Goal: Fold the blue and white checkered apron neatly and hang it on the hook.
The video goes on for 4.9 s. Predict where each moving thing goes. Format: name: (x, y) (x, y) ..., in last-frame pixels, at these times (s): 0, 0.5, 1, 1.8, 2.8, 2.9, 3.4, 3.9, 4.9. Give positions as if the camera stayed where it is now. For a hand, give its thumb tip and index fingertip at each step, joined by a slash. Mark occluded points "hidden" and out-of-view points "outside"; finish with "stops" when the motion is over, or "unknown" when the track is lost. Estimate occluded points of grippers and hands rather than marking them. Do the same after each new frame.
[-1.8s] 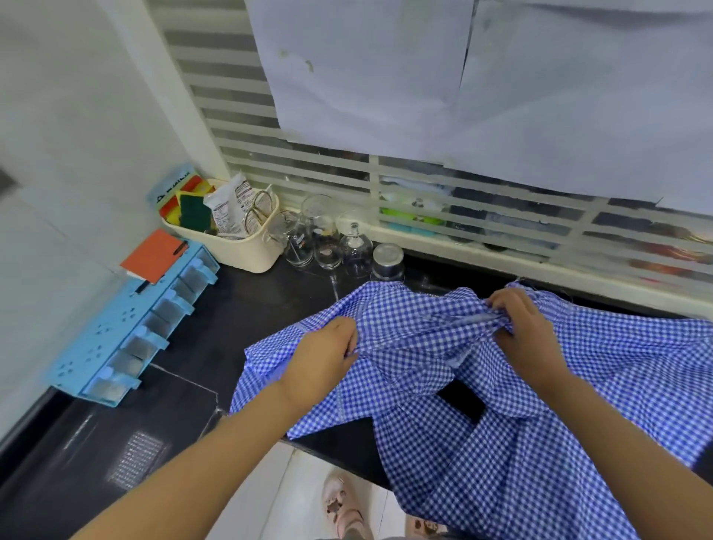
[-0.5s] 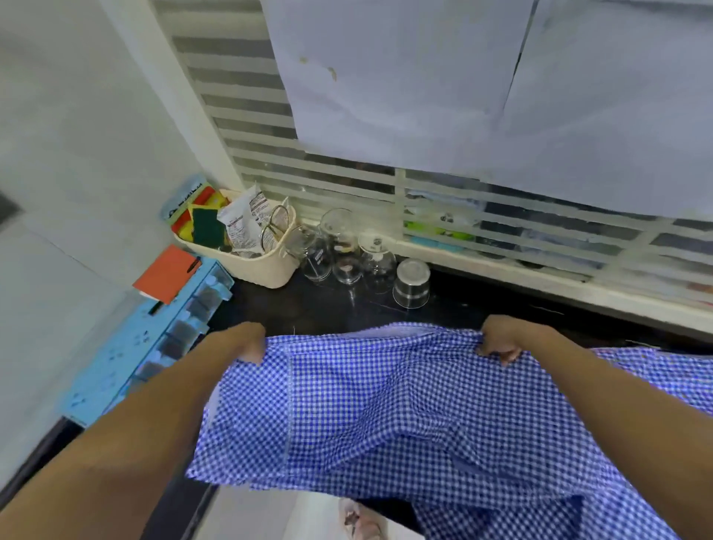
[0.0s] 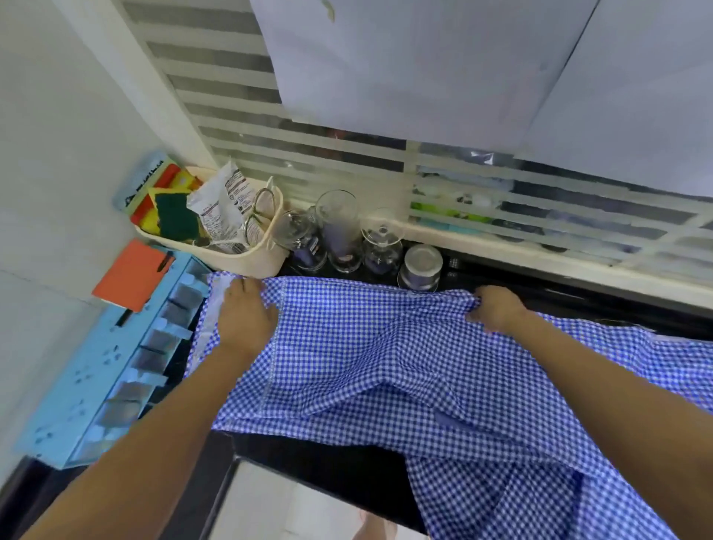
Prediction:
blue and white checkered apron: (479, 395) (481, 381) (494, 397) (498, 410) (484, 422) (497, 446) (471, 431) (478, 417) (456, 400)
left hand: (268, 308)/(257, 298) (289, 380)/(296, 423) (333, 389)/(352, 405) (455, 413)/(426, 363) (573, 490)/(557, 437) (604, 498)/(595, 473) (481, 404)/(468, 402) (482, 469)/(479, 475) (465, 464)/(468, 399)
right hand: (468, 316)/(481, 304) (422, 404)/(418, 368) (435, 409)/(438, 365) (609, 468)/(604, 443) outside outside (591, 421)/(544, 395) (538, 410)/(527, 370) outside

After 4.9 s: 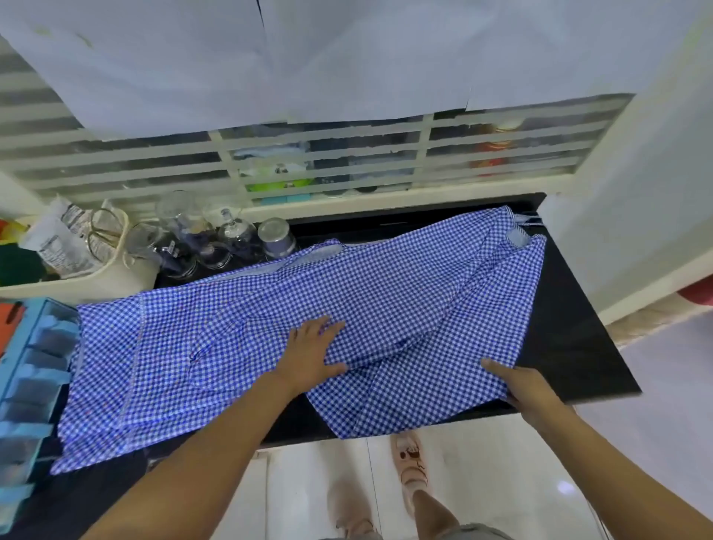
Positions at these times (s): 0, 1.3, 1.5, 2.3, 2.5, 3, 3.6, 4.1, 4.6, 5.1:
blue and white checkered apron: (329, 323) (316, 338) (313, 341) (315, 321) (320, 315) (332, 317) (338, 310) (347, 307) (347, 310) (384, 351)
left hand: (349, 365)/(339, 319) (373, 341)/(388, 348) (369, 310)/(360, 317) (250, 306)/(245, 308) (233, 298)/(246, 306) (247, 308)/(243, 319) (238, 304)/(231, 304) (238, 292)/(236, 294) (342, 308)/(317, 273) (344, 339)/(332, 318)
right hand: (478, 365)/(485, 373) (454, 389)/(430, 368) (426, 332)/(419, 344) (425, 330)/(410, 278) (455, 294)/(448, 248) (450, 258)/(442, 242) (435, 234)/(441, 233) (453, 237)/(460, 236) (393, 257)/(394, 243) (440, 303)/(454, 295)

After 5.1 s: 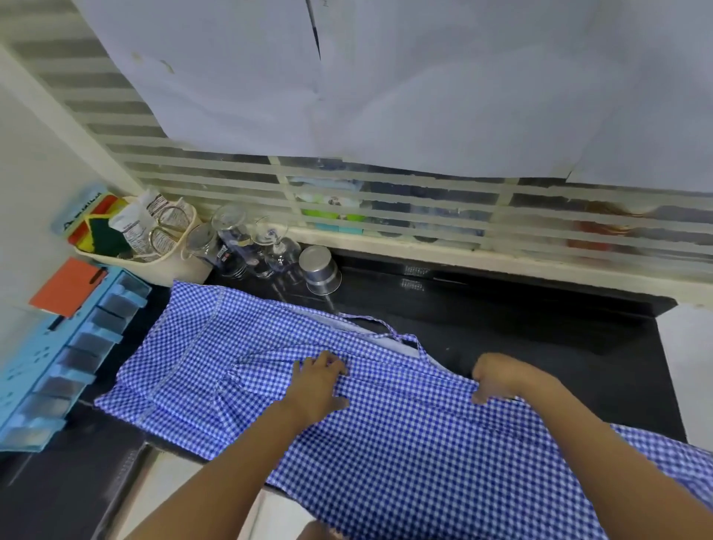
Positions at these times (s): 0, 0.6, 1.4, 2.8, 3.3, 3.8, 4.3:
blue and white checkered apron: (384, 429) (375, 425) (361, 418) (371, 403) (380, 401) (367, 392) (406, 388)
left hand: (347, 398)/(344, 367) (361, 361)/(353, 355) (362, 358)/(360, 322) (436, 404)/(440, 359) (466, 367)/(456, 358) (447, 394)/(432, 351) (458, 441)/(429, 359)
right hand: (471, 397)/(491, 395) (399, 336)/(408, 322) (486, 301)/(479, 305) (618, 446)/(631, 436) (626, 474)/(666, 497) (556, 404)/(559, 404) (666, 357)/(674, 347)

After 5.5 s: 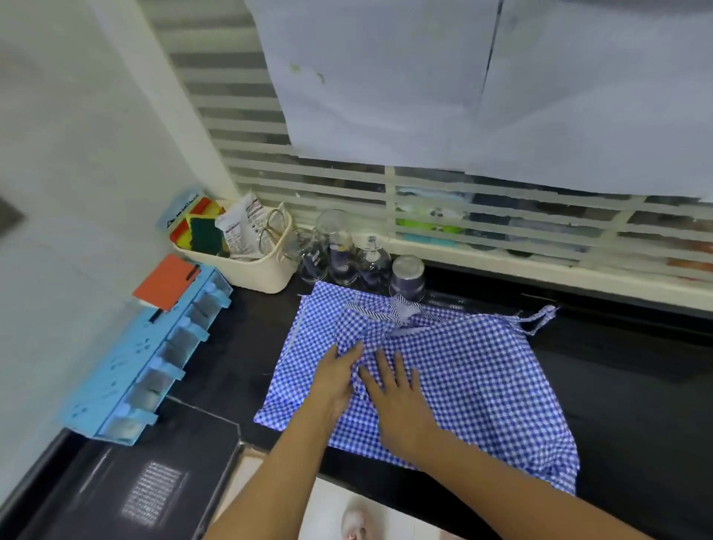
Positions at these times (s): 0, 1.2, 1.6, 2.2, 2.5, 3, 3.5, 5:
blue and white checkered apron: (429, 384) (411, 382) (409, 382) (415, 389) (418, 387) (413, 390) (399, 401) (522, 443)
left hand: (364, 347)/(366, 344) (330, 328)/(345, 330) (334, 322)/(344, 330) (344, 316)/(341, 330) (345, 316)/(347, 330) (352, 328)/(338, 335) (325, 317)/(303, 316) (607, 527)/(577, 440)
right hand: (384, 420)/(365, 354) (453, 339)/(459, 324) (497, 370)/(472, 355) (529, 370)/(529, 358) (530, 363)/(536, 342) (503, 362)/(517, 355) (500, 379)/(520, 385) (686, 495)/outside

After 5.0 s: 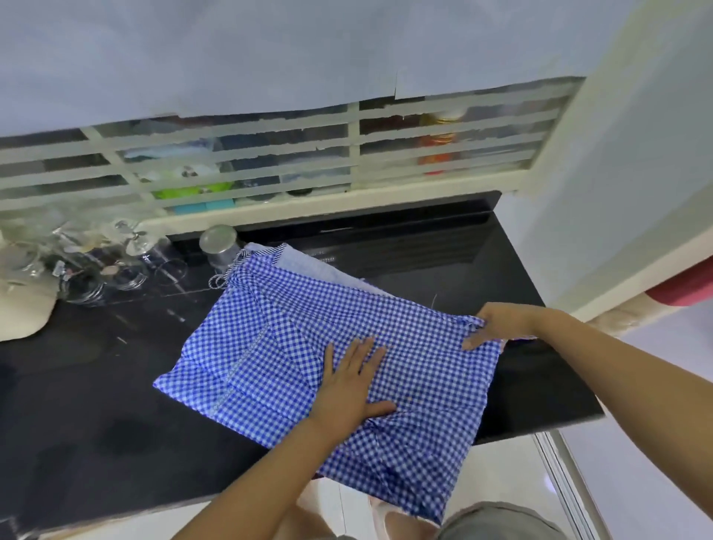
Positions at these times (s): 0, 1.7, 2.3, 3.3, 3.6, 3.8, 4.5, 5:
blue and white checkered apron: (340, 367) (316, 362) (288, 361) (291, 338) (288, 328) (288, 330) (290, 331) (297, 328)
left hand: (402, 404)/(384, 342) (259, 470)/(263, 453) (229, 422)/(254, 390) (253, 381)/(256, 363) (245, 367)/(245, 359) (243, 367)/(238, 367) (227, 337)/(227, 343) (315, 375)/(294, 326)
right hand: (461, 345)/(482, 348) (369, 340)/(374, 348) (332, 267)/(322, 325) (345, 322)/(336, 318) (344, 320)/(342, 324) (345, 320)/(350, 326) (340, 299)/(335, 301) (349, 330)/(350, 323)

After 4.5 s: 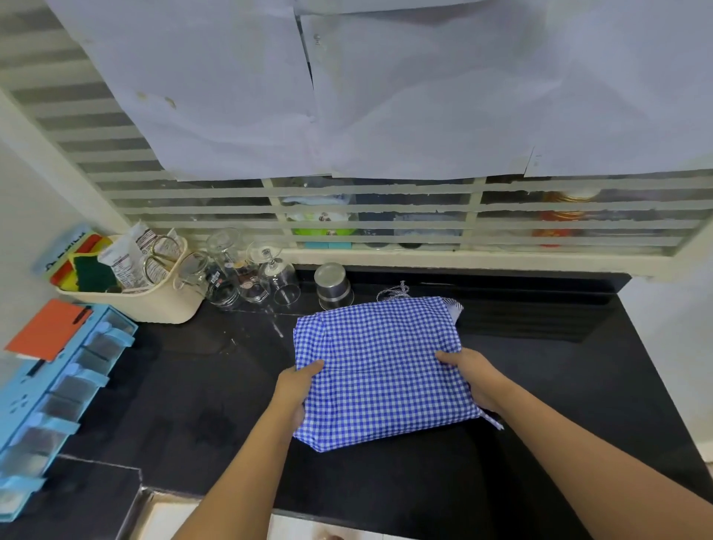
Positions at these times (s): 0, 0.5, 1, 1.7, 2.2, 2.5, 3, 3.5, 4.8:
blue and white checkered apron: (381, 373) (390, 373) (391, 376) (384, 372) (410, 411) (406, 410) (406, 400) (411, 395) (472, 402)
left hand: (326, 364)/(324, 370) (403, 425)/(385, 370) (399, 423)/(385, 372) (354, 460)/(361, 410) (368, 425)/(374, 427) (357, 428)/(362, 434) (417, 453)/(419, 377) (385, 432)/(411, 372) (469, 443)/(453, 436)
right hand: (434, 354)/(428, 355) (440, 388)/(441, 381) (527, 356)/(523, 318) (472, 396)/(439, 383) (485, 436)/(475, 419) (470, 402)/(466, 407) (462, 387)/(475, 404) (516, 364)/(511, 378) (480, 511)/(471, 399)

